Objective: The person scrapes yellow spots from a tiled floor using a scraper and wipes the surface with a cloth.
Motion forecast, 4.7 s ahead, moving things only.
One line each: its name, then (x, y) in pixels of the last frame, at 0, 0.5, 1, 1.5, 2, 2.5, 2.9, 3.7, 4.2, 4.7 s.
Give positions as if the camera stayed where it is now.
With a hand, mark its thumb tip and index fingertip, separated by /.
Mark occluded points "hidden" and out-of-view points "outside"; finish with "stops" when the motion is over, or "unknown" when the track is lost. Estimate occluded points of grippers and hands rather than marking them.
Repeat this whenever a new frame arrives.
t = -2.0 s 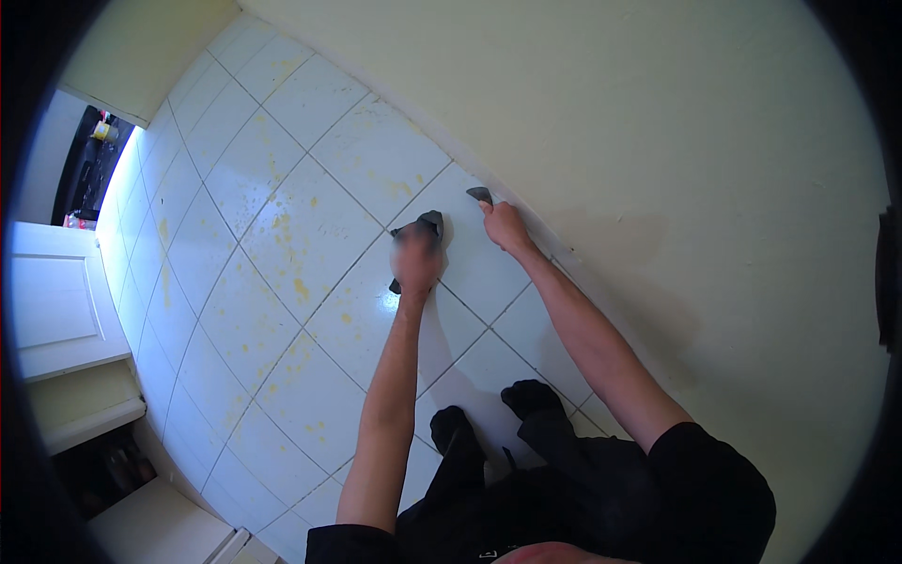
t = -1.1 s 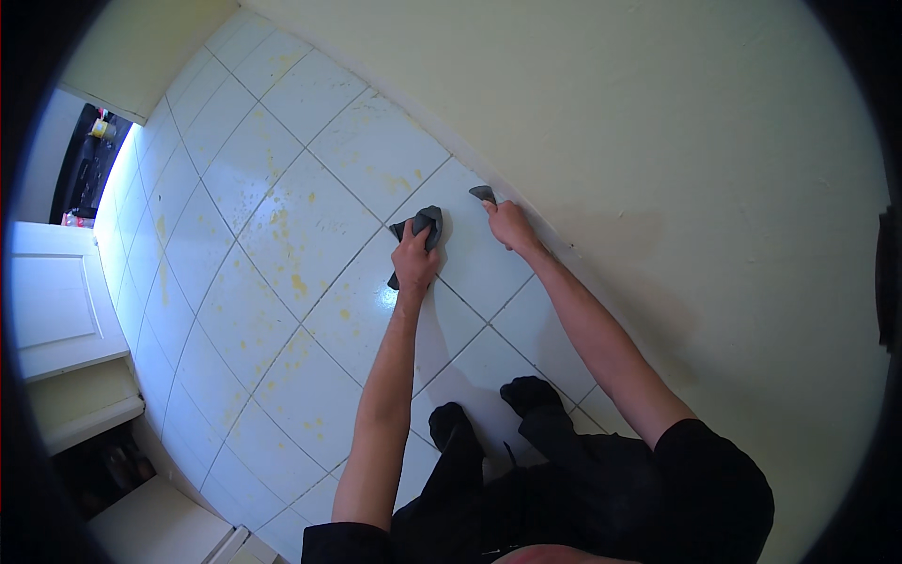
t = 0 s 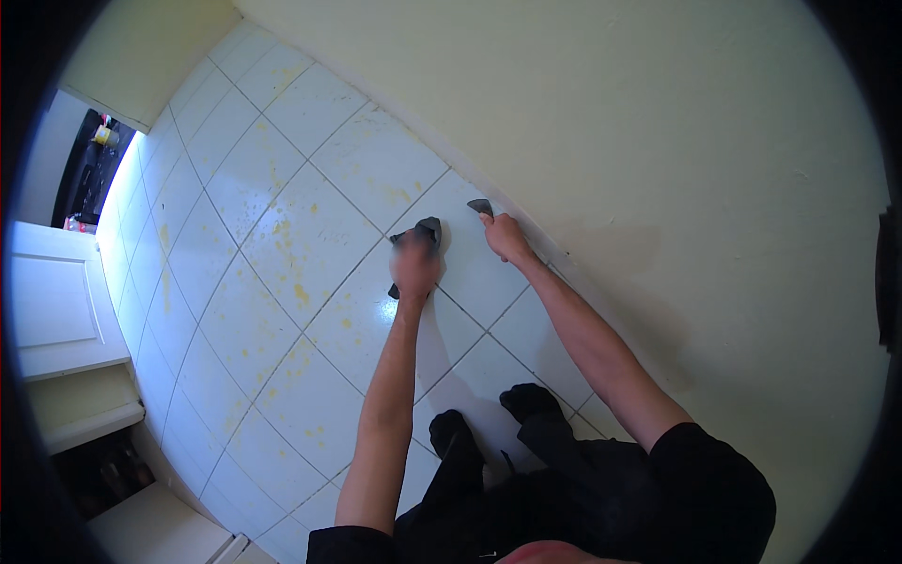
dark gray cloth: (421, 237) (470, 245) (386, 148) (387, 158) (504, 256) (493, 257) (365, 163) (295, 240) (411, 224) (432, 235)
metal scraper: (483, 211) (520, 277) (546, 299) (538, 305) (547, 306) (546, 318) (533, 315) (355, 235) (468, 224) (472, 212)
left hand: (429, 254)/(430, 236) (472, 265)/(481, 248) (389, 166)/(384, 159) (394, 171)/(394, 166) (498, 271)/(508, 267) (484, 268)/(494, 261) (371, 174)/(370, 174) (296, 230)/(307, 231) (421, 240)/(413, 230) (443, 246)/(439, 231)
right hand: (481, 213)/(490, 234) (522, 287)/(526, 296) (548, 311)/(551, 322) (540, 316)/(549, 327) (550, 318)/(559, 328) (550, 330)/(558, 337) (537, 331)/(544, 338) (375, 234)/(376, 235) (474, 235)/(478, 228) (483, 232)/(473, 205)

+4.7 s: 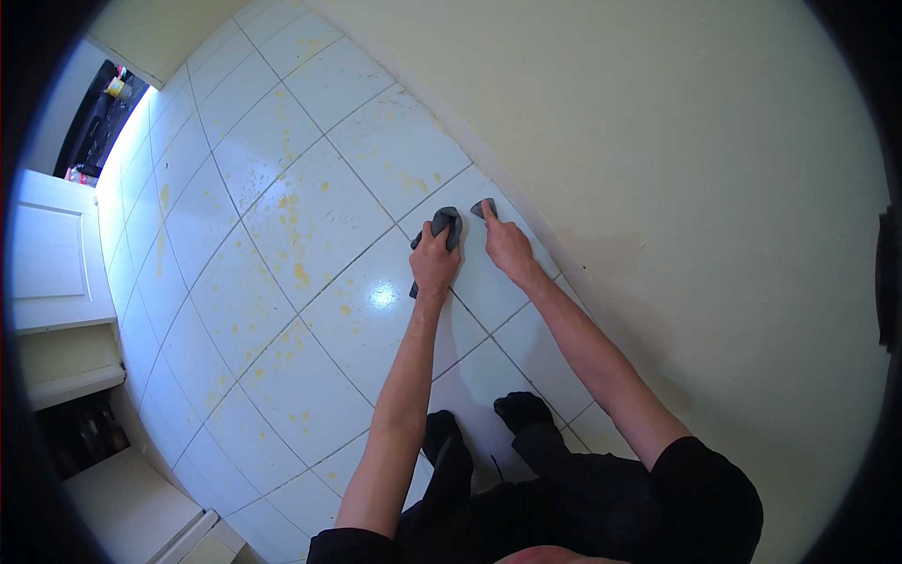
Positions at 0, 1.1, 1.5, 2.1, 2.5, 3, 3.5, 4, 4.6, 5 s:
dark gray cloth: (443, 230) (445, 228) (445, 225) (423, 168) (463, 194) (457, 237) (450, 232) stops
metal scraper: (486, 211) (485, 207) (490, 206) (516, 272) (526, 268) (519, 260) (487, 202) (486, 203) (480, 197) (475, 199)
left hand: (453, 243)/(450, 227) (453, 242)/(450, 227) (452, 241)/(451, 227) (425, 182)/(427, 175) (458, 205)/(463, 198) (465, 260)/(470, 243) (460, 251)/(462, 230) stops
right hand: (495, 233)/(488, 204) (490, 225)/(487, 199) (498, 226)/(492, 203) (522, 295)/(519, 263) (531, 294)/(529, 262) (527, 283)/(525, 251) (495, 222)/(490, 197) (493, 221)/(487, 199) (487, 219)/(485, 199) (485, 220)/(482, 198)

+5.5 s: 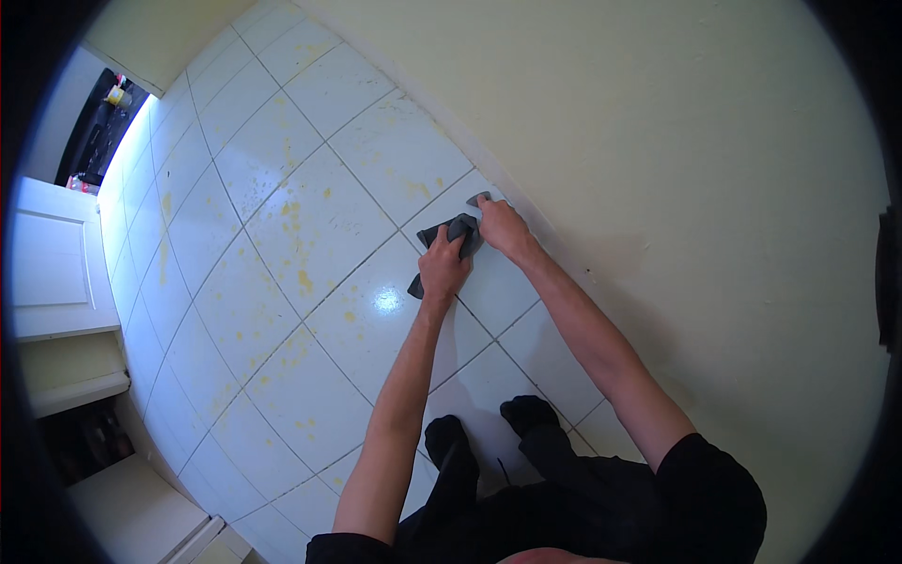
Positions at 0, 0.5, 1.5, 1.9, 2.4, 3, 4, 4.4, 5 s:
dark gray cloth: (454, 234) (452, 235) (456, 238) (444, 233) (368, 233) (422, 159) (428, 155) (450, 185) (499, 248)
metal scraper: (481, 202) (476, 200) (481, 204) (490, 237) (463, 280) (519, 358) (528, 334) (521, 338) (533, 330)
left hand: (463, 256)/(464, 237) (463, 256)/(464, 237) (463, 254)/(464, 238) (451, 244)/(449, 228) (369, 219)/(371, 213) (421, 171)/(419, 171) (431, 170)/(427, 166) (445, 198)/(451, 189) (494, 261)/(507, 251)
right hand: (487, 219)/(481, 196) (486, 219)/(480, 197) (486, 229)/(481, 201) (496, 253)/(499, 223) (474, 293)/(473, 278) (525, 371)/(523, 355) (526, 343)/(537, 351) (522, 349)/(531, 353) (532, 346)/(534, 354)

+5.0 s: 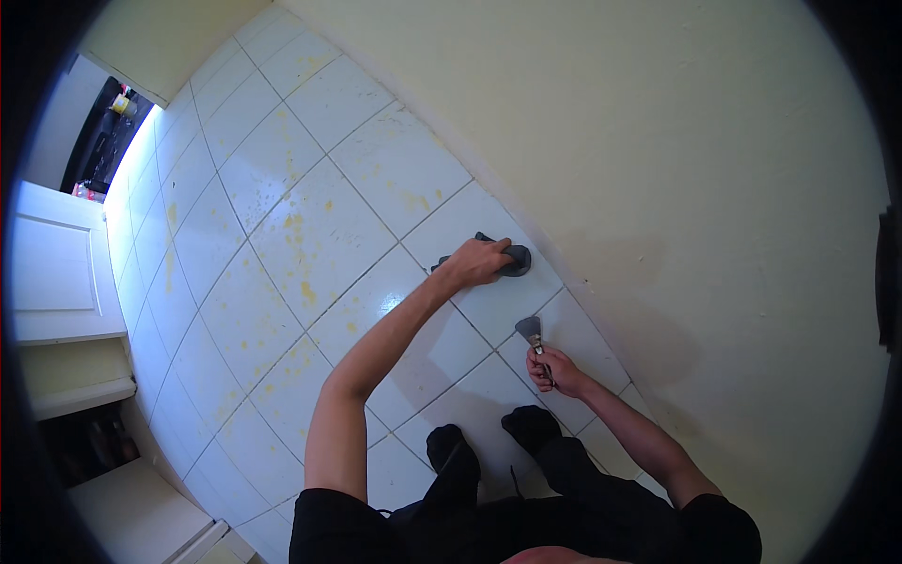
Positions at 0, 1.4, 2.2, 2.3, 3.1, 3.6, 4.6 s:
dark gray cloth: (500, 258) (478, 236) (455, 217) (419, 198) (408, 166) (494, 264) (465, 184)
metal scraper: (534, 340) (538, 338) (525, 294) (516, 291) (529, 300) (547, 302) (539, 306)
left hand: (496, 271)/(509, 261) (467, 251)/(475, 245) (455, 233)/(460, 230) (426, 215)/(426, 214) (408, 180)/(411, 168) (487, 279)/(495, 274) (458, 204)/(464, 195)
right hand: (533, 356)/(535, 364) (542, 361)/(539, 363) (536, 315)/(531, 286) (528, 313)/(521, 285) (540, 322)/(534, 293) (553, 322)/(550, 295) (551, 327)/(546, 299)

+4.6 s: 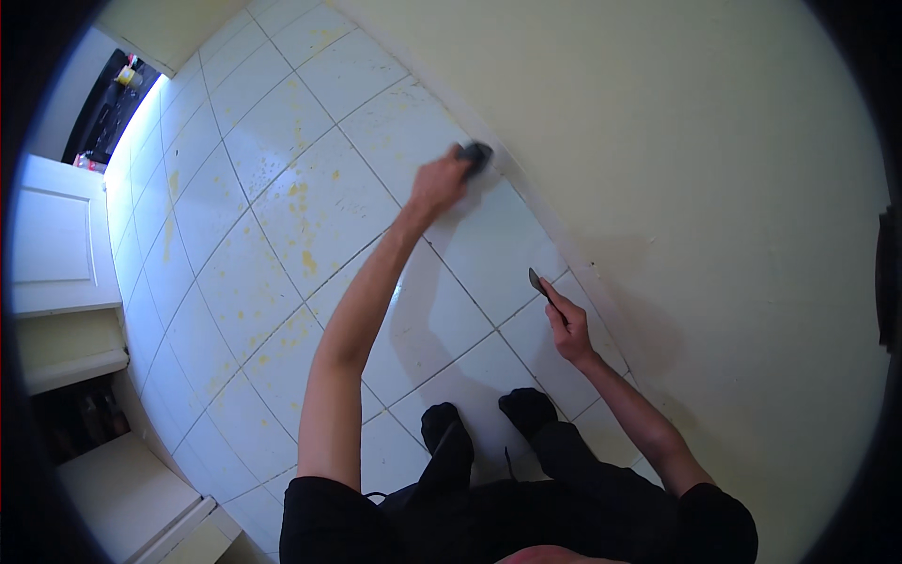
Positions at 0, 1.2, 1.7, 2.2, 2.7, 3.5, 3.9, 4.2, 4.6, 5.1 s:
dark gray cloth: (471, 161) (430, 193) stops
metal scraper: (540, 286) (494, 194) stops
left hand: (463, 180)/(469, 172) (440, 212)/(439, 194) stops
right hand: (550, 308)/(547, 280) (506, 218)/(502, 192) (502, 209)/(502, 186) stops

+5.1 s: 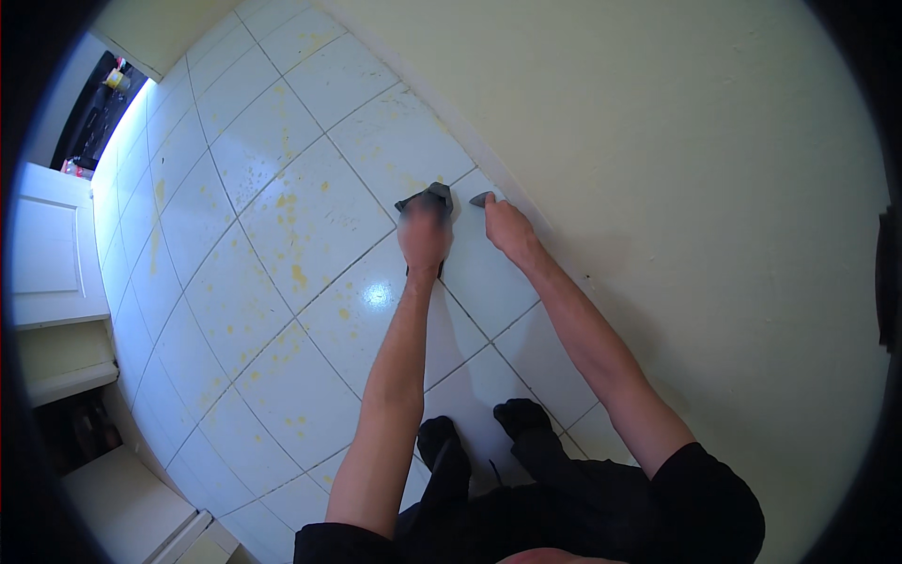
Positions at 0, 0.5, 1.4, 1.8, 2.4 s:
dark gray cloth: (428, 202) (428, 202) (481, 242) (403, 137) (428, 160)
metal scraper: (485, 202) (483, 201) (515, 266) (543, 309) (540, 310)
left hand: (438, 225)/(438, 206) (437, 226)/(437, 206) (480, 267)/(490, 258) (405, 157)/(407, 152) (429, 178)/(428, 171)
right hand: (493, 213)/(496, 200) (491, 212)/(493, 201) (526, 291)/(526, 259) (547, 333)/(551, 300) (547, 333)/(549, 301)

